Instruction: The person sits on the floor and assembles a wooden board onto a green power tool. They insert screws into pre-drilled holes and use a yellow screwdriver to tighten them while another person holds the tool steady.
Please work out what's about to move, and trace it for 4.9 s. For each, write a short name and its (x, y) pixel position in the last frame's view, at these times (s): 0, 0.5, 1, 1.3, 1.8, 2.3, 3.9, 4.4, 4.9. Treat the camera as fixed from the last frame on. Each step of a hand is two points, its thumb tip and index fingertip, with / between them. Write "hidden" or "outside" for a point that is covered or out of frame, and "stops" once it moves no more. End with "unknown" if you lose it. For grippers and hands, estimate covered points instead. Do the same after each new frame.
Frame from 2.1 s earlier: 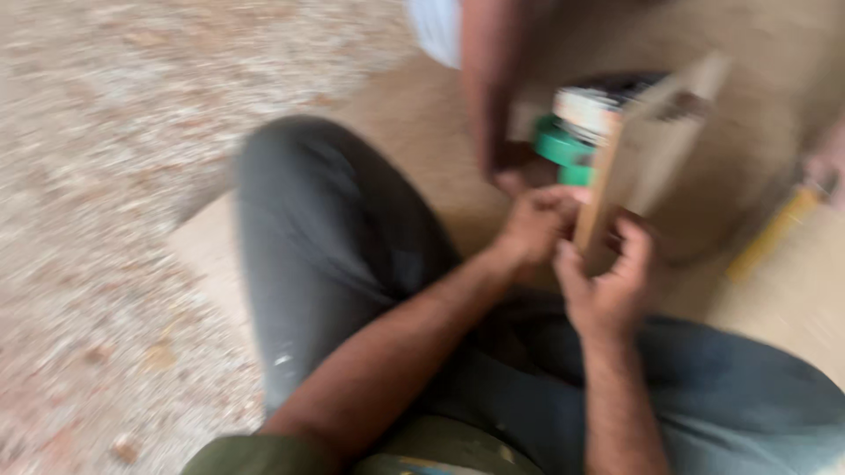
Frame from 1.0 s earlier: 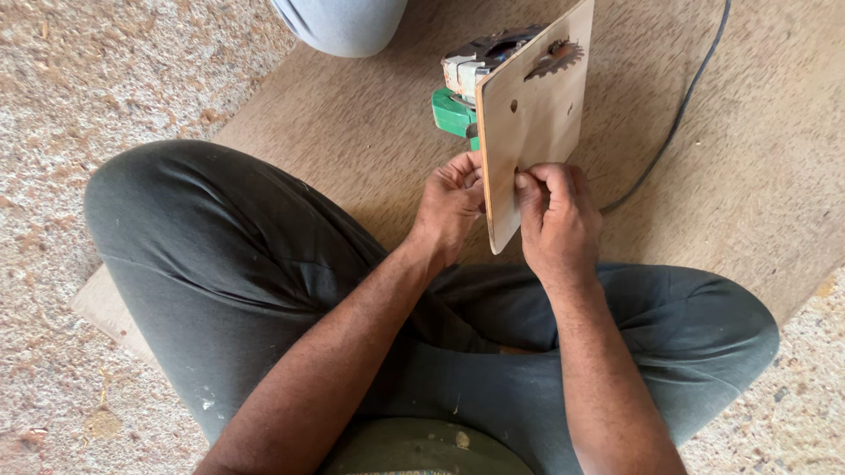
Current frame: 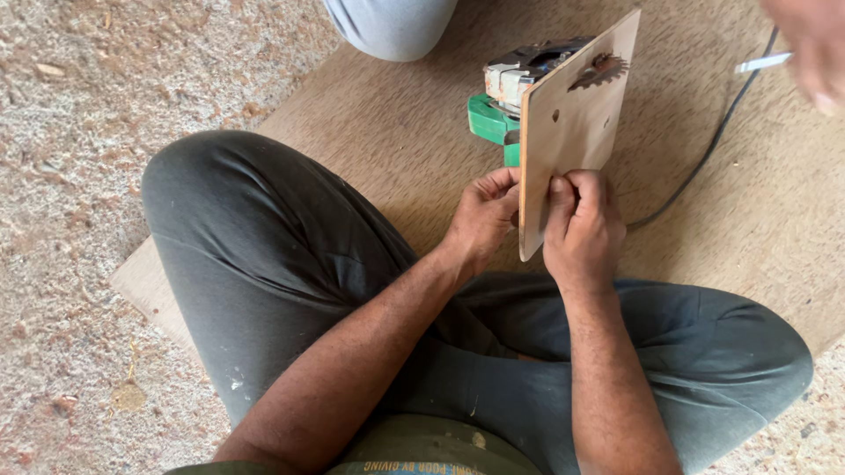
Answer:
yellow screwdriver with green handle: (790, 58) (790, 58) (790, 58) (790, 58) (790, 58) (790, 58) (773, 257) (752, 262) (751, 263)
right hand: (558, 182)/(567, 180) (559, 185)/(571, 180) (557, 184)/(563, 181) (557, 184)/(563, 182) (556, 184)/(564, 181) (557, 185)/(564, 180) outside outside outside

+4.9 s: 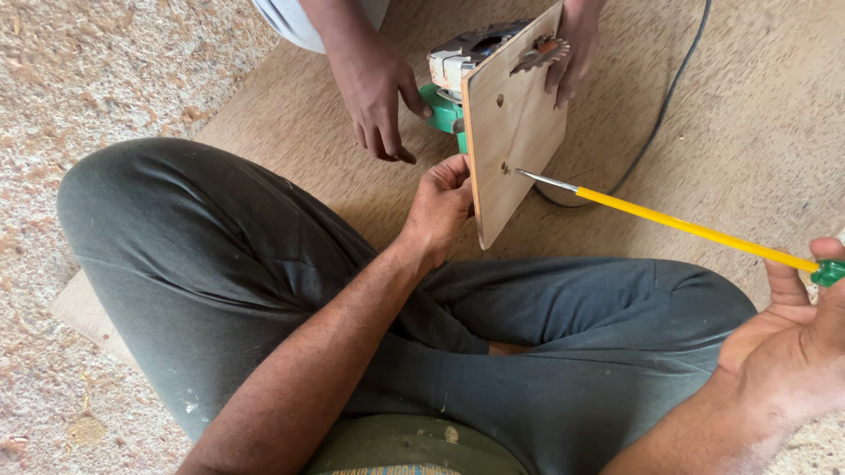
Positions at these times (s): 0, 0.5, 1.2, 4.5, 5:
green power saw with wooden board: (508, 113) (512, 115) (516, 115) (545, 129) (575, 128)
left hand: (491, 172)/(497, 170) (492, 173)/(498, 172) (490, 172)/(497, 173) (527, 182)/(533, 187) (546, 185)/(557, 184)
right hand: (837, 282)/(842, 259) (842, 270)/outside outside unknown

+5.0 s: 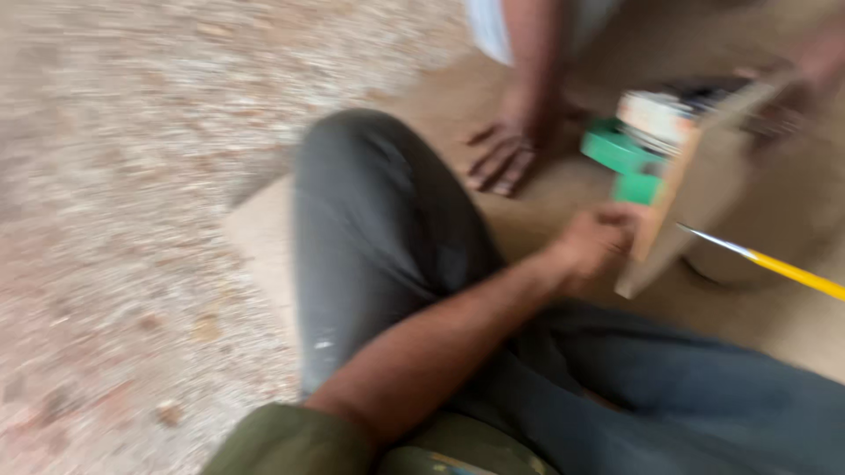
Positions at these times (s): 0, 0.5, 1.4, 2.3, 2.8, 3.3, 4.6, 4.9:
green power saw with wooden board: (693, 165) (639, 145) (639, 145) (637, 148) (635, 149) (630, 149) (627, 157) (627, 157)
yellow screwdriver with green handle: hidden (840, 285) (844, 283) outside (834, 291) (831, 287) (835, 291) (838, 268)
left hand: (645, 216)/(657, 218) (609, 198)/(615, 202) (612, 200)/(614, 203) (610, 201)/(611, 202) (607, 205)/(611, 200) (608, 208)/(618, 189) (604, 212)/(623, 207) (601, 212)/(619, 204)

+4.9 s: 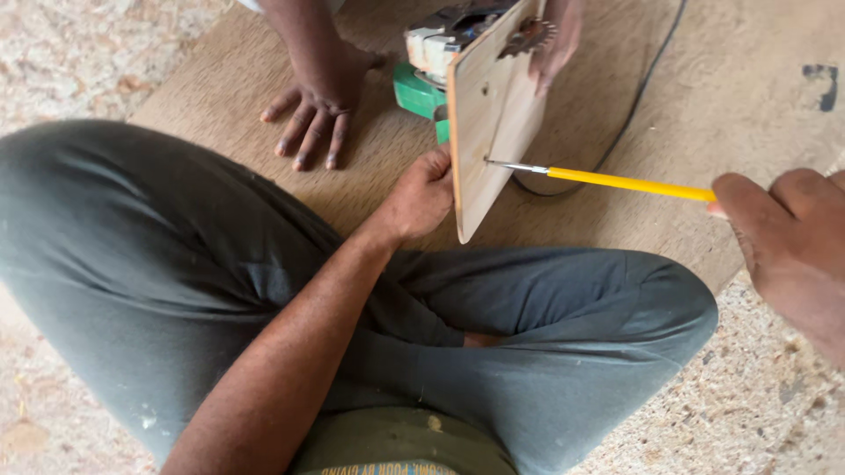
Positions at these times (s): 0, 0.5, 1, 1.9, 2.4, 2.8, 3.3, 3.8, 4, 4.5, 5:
green power saw with wooden board: (488, 104) (494, 107) (492, 109) (494, 107) (490, 104) (492, 105) (499, 108) (490, 114) (504, 103) (541, 96) (478, 124)
yellow screwdriver with green handle: (671, 190) (672, 208) (661, 193) (660, 193) (656, 188) (660, 198) (656, 196) (653, 197) (641, 230) (566, 218) (540, 176)
small metal screw: (486, 160) (492, 163) (487, 165) (487, 163) (482, 161) (488, 161) (495, 165) (491, 166) (493, 157) (514, 149) (453, 212)
left hand: (473, 166)/(490, 155) (479, 166)/(497, 149) (478, 166)/(496, 146) (476, 164)/(494, 149) (477, 164)/(493, 145) (478, 166)/(495, 148) (478, 167)/(496, 152) (468, 166)/(479, 158) (408, 101)/(413, 109) (468, 15)/outside (387, 176)/(380, 131)
right hand: (726, 214)/(733, 202) (710, 215)/(713, 235) (676, 209)/(707, 200) (668, 212)/(689, 197) (656, 214)/(687, 193) (661, 207)/(684, 198) (655, 210)/(679, 195) (642, 219)/(667, 196) (666, 263)/(643, 254) (563, 195)/(549, 184) (513, 168)/(517, 156)

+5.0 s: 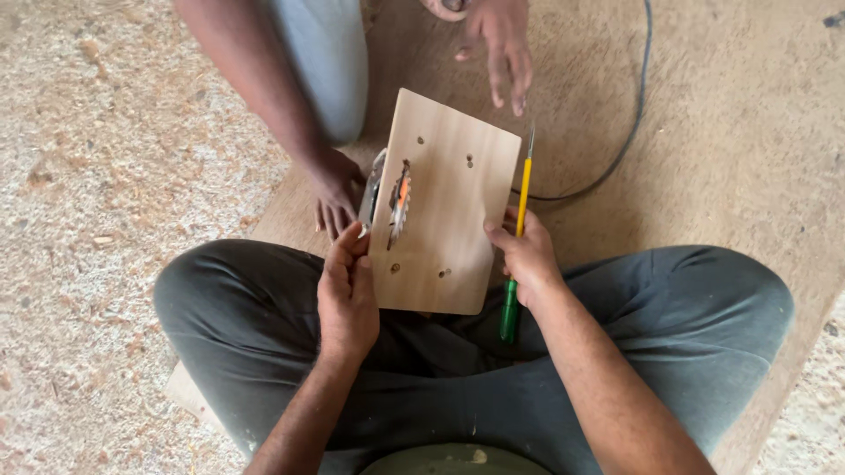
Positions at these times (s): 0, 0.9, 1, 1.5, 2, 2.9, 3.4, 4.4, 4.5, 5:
green power saw with wooden board: (438, 202) (460, 165) (455, 164) (428, 154) (421, 167) (451, 171) (452, 170) (452, 174) (449, 173) (444, 172)
yellow screwdriver with green handle: (520, 227) (504, 92) (496, 98) (559, 187) (604, 240) (589, 197) (587, 198) (635, 164) (637, 163) (617, 167)
small metal screw: (442, 273) (513, 186) (506, 187) (480, 175) (481, 181) (483, 192) stops
small metal screw: (469, 161) (457, 148) (453, 149) (435, 132) (427, 148) (458, 145) (460, 149) (475, 153) (475, 151) (463, 152)
left hand: (366, 256)/(360, 226) (460, 258)/(462, 242) (458, 259)/(457, 249) (389, 81)/(406, 86) (382, 110)/(389, 111) (369, 121)/(377, 128) (384, 123)/(393, 139) (389, 120)/(401, 144) (393, 120)/(395, 143) (392, 131)/(397, 144)
right hand: (489, 227)/(499, 215) (491, 128)/(493, 106) (479, 131)/(481, 115) (560, 190)/(545, 173) (581, 323)/(580, 291) (663, 244)/(658, 215) (661, 247)/(651, 210) (740, 192)/(750, 163) (736, 180)/(752, 153) (719, 197)/(734, 163)

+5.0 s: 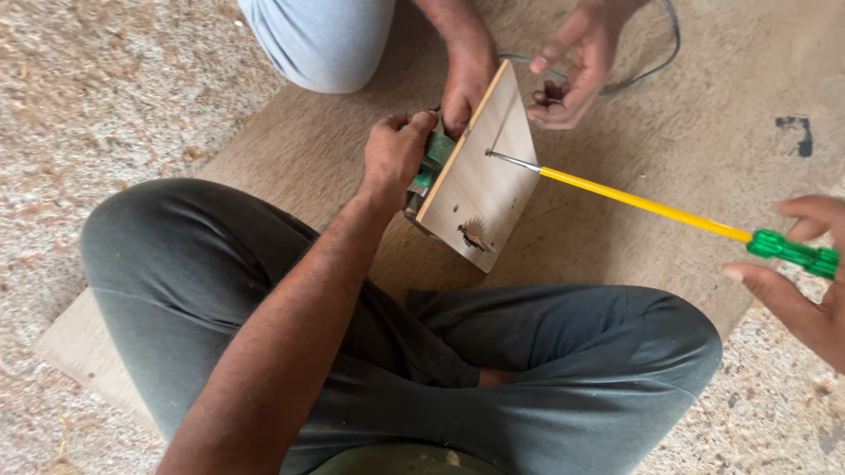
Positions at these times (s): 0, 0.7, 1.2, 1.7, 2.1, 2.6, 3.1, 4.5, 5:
yellow screwdriver with green handle: (660, 210) (673, 203) (672, 206) (668, 202) (668, 201) (668, 213) (670, 206) (645, 247) (669, 210)
right hand: (757, 262)/(776, 234) (760, 246)/(774, 240) (765, 248)/(772, 230) (755, 227)/(772, 240) (764, 255)/(763, 230) (754, 250)/(744, 228) (762, 258)/(764, 226) (748, 327)/(744, 288) (776, 274)/(773, 238)

